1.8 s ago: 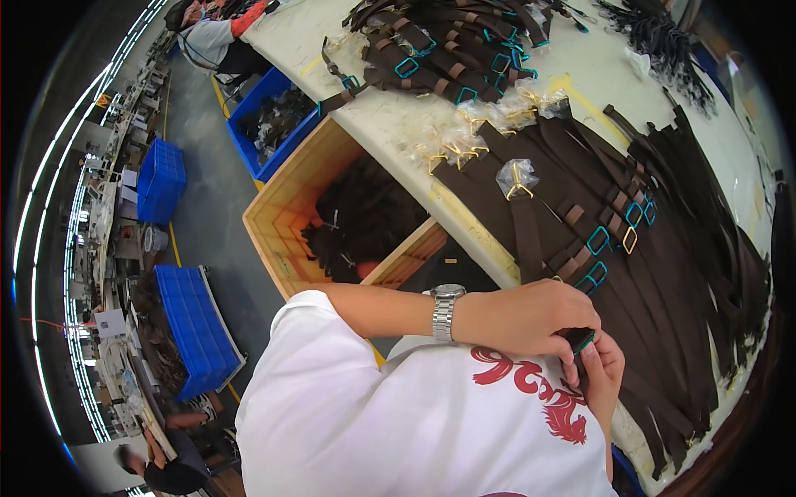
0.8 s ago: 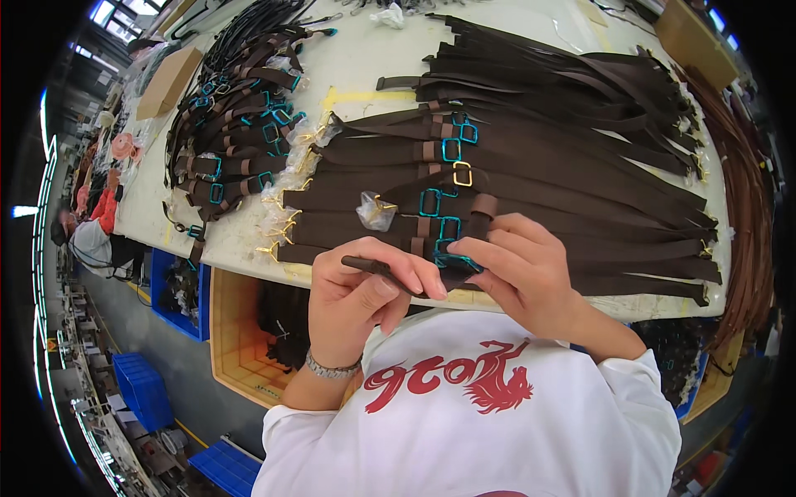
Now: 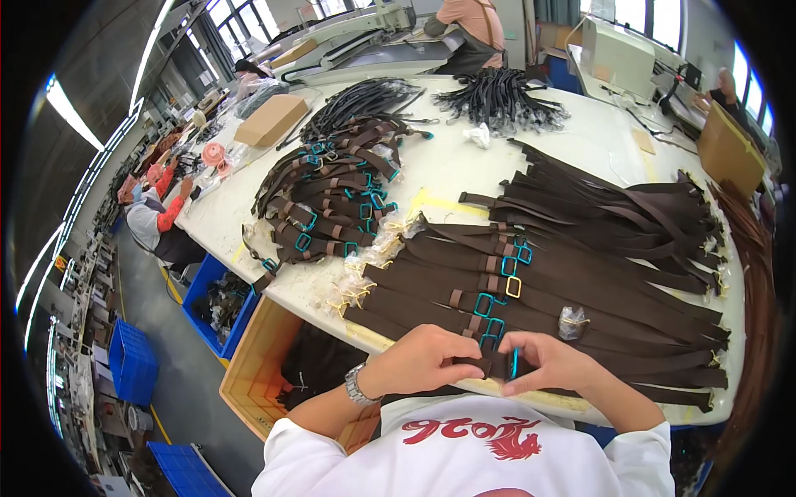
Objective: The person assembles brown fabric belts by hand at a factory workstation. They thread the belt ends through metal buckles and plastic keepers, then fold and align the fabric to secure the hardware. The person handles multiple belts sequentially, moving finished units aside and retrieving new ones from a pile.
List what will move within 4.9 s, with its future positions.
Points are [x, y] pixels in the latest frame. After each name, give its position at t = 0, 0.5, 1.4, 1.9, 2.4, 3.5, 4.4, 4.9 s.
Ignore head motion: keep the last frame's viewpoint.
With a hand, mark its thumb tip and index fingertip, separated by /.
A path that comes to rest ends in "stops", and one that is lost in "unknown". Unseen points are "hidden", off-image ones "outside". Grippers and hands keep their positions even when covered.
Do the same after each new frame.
brown belt with teal buckle: [511, 363] [485, 389] [473, 402] [482, 397] [480, 403] [484, 397] [488, 358] [502, 357]
left hand: [477, 375]/[474, 366] [465, 374]/[461, 378] [459, 404]/[456, 410] [472, 392]/[470, 404] [471, 398]/[476, 404] [487, 378]/[491, 378] [479, 350]/[480, 348] [484, 353]/[486, 352]
right hand: [499, 393]/[497, 362] [495, 399]/[478, 380] [484, 408]/[478, 383] [481, 420]/[480, 384] [479, 426]/[476, 390] [485, 415]/[474, 390] [509, 342]/[513, 329] [540, 309]/[516, 306]

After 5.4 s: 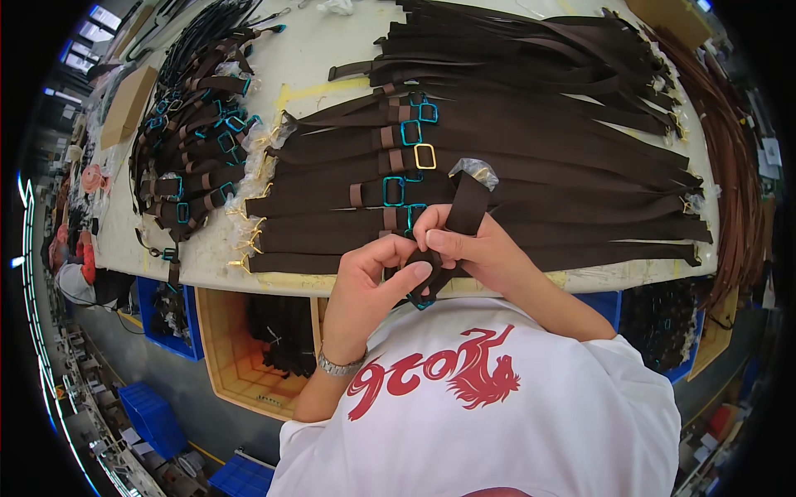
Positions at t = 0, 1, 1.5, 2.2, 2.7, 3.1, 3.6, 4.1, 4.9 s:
brown belt with teal buckle: [429, 283] [435, 290] [435, 278] [454, 326] [433, 310] [421, 331] [450, 359] [450, 335] [445, 364]
left hand: [426, 261]/[426, 265] [441, 269]/[441, 266] [426, 251]/[418, 251] [384, 310]/[380, 289] [361, 296]/[372, 326] [403, 334]/[377, 302] [370, 331]/[324, 337] [407, 356]/[408, 332] [442, 381]/[454, 323]
right hand: [430, 236]/[425, 243] [449, 199]/[429, 254] [439, 209]/[403, 236] [408, 271]/[404, 326] [443, 317]/[450, 290] [441, 342]/[437, 328] [478, 362]/[493, 354] [453, 363]/[441, 326] [454, 355]/[473, 366]

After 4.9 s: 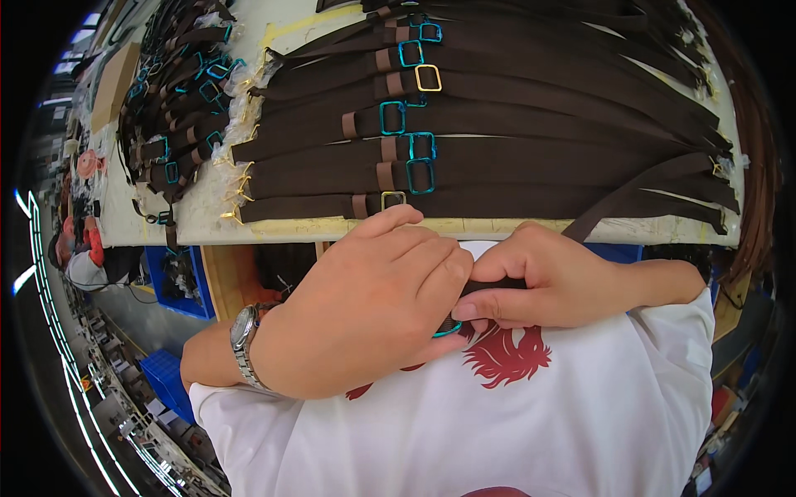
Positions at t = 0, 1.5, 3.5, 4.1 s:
brown belt with teal buckle: [453, 323] [465, 296] [377, 50] [374, 85]
left hand: [449, 342]/[463, 273] [424, 328]/[428, 292] [260, 45]/[242, 68] [269, 80]/[252, 98]
right hand: [464, 314]/[485, 326] [480, 317]/[486, 291] [755, 151]/[758, 149] [720, 144]/[722, 151]

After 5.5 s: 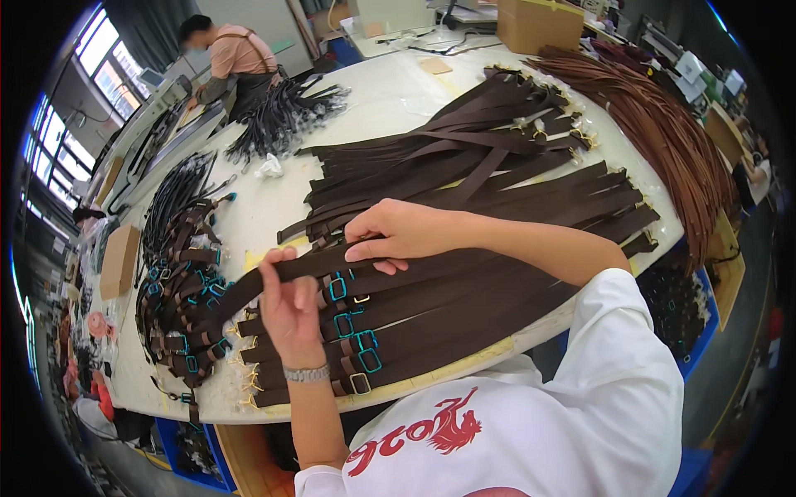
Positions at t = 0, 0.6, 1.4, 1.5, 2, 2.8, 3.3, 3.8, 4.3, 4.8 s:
long brown fabric strap: [321, 261] [363, 251] [437, 339] [419, 352] [389, 357] [443, 350] [572, 381] [548, 363] [592, 368] [611, 347]
short brown strap with teal buckle: hidden hidden hidden hidden [148, 348] [389, 365] [374, 355] [368, 358] [366, 363] [362, 360]
left hand: [255, 268]/[275, 249] [215, 338]/[237, 322] [208, 350]/[201, 335] [181, 355]/[174, 337] [149, 341]/[143, 325] [386, 381]/[374, 373] [381, 372]/[360, 369] [372, 369]/[355, 363] [370, 373]/[353, 369] [362, 371]/[350, 359]
right hand: [353, 257]/[368, 261] [569, 130]/[566, 114] [339, 311]/[363, 327] [337, 315]/[360, 334] [308, 284]/[313, 313] [391, 236]/[387, 281] [563, 362]/[563, 361] [565, 366]/[567, 361] [585, 374]/[584, 381] [717, 331]/[712, 320]

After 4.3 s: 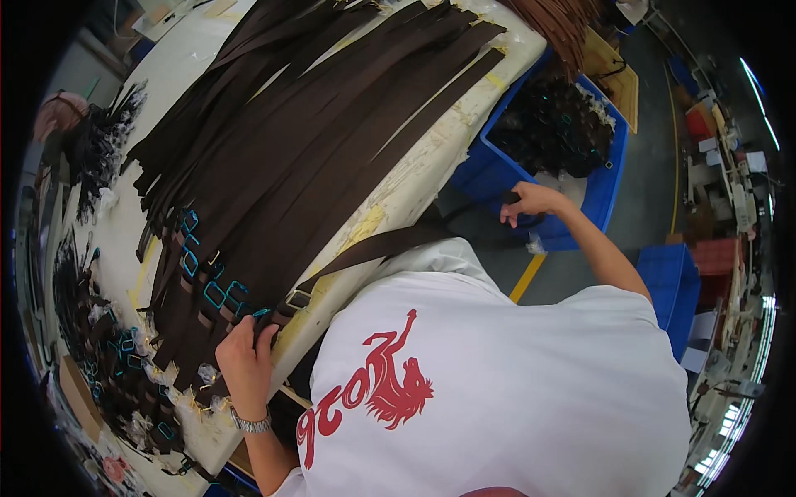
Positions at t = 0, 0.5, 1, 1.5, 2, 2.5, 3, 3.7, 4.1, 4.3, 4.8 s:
long brown fabric strap: [507, 201] [518, 174] [458, 217] [467, 217] [485, 121] [427, 119] [401, 128] [536, 166] [291, 263] [243, 267] [255, 265]
short brown strap with teal buckle: [261, 317] [258, 318] [253, 320] [255, 323] [256, 322] [257, 326] [256, 340] [200, 347] [232, 297] [234, 307] [252, 313]
left hand: [271, 325]/[254, 331] [265, 328]/[247, 323] [263, 327]/[244, 323] [264, 330]/[248, 329] [267, 329]/[250, 332] [274, 335]/[251, 343] [266, 333]/[247, 335] [199, 346]/[202, 332] [218, 321]/[201, 278] [224, 322]/[206, 283] [269, 337]/[260, 316]
right hand: [503, 210]/[506, 218] [633, 125]/[621, 116] [469, 227]/[459, 210] [510, 199]/[501, 187] [562, 47]/[547, 35] [501, 25]/[493, 19] [469, 65]/[450, 48] [505, 56]/[487, 142] [224, 248]/[251, 289] [224, 297]/[246, 301] [247, 313]/[262, 302]

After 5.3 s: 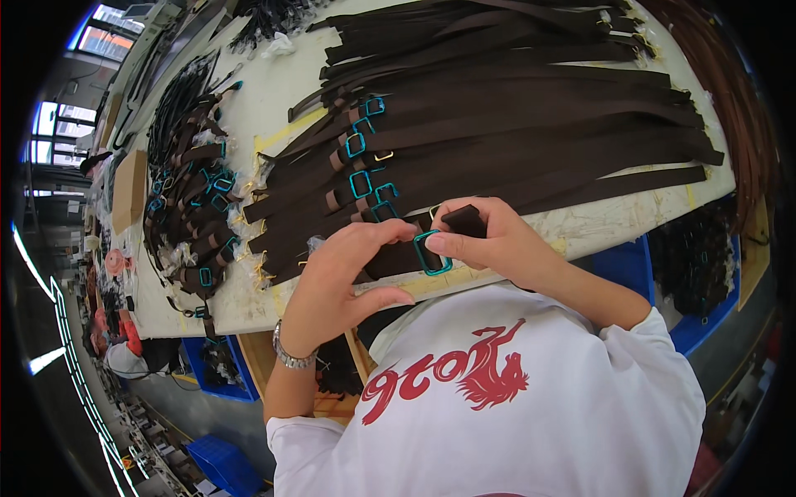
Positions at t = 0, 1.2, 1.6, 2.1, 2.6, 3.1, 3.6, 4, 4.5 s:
long brown fabric strap: [465, 222] [443, 273] [450, 271] [451, 288] [452, 319] [460, 321] [458, 316] [450, 300] [443, 277]
short brown strap with teal buckle: [423, 253] [402, 271] [409, 278] [416, 281] [427, 316] [434, 312] [433, 308] [426, 295] [418, 283]
left hand: [414, 289]/[406, 235] [420, 305]/[410, 248] [423, 308]/[409, 253] [425, 311]/[417, 255] [431, 340]/[429, 291] [436, 338]/[435, 288] [432, 334]/[432, 285] [424, 323]/[425, 275] [417, 314]/[419, 260]
right hand: [426, 247]/[439, 248] [443, 266]/[436, 281] [442, 256]/[432, 275] [437, 272]/[436, 291] [446, 312]/[459, 329] [447, 311]/[451, 332] [443, 306]/[445, 329] [439, 296]/[440, 320] [427, 287]/[427, 300]

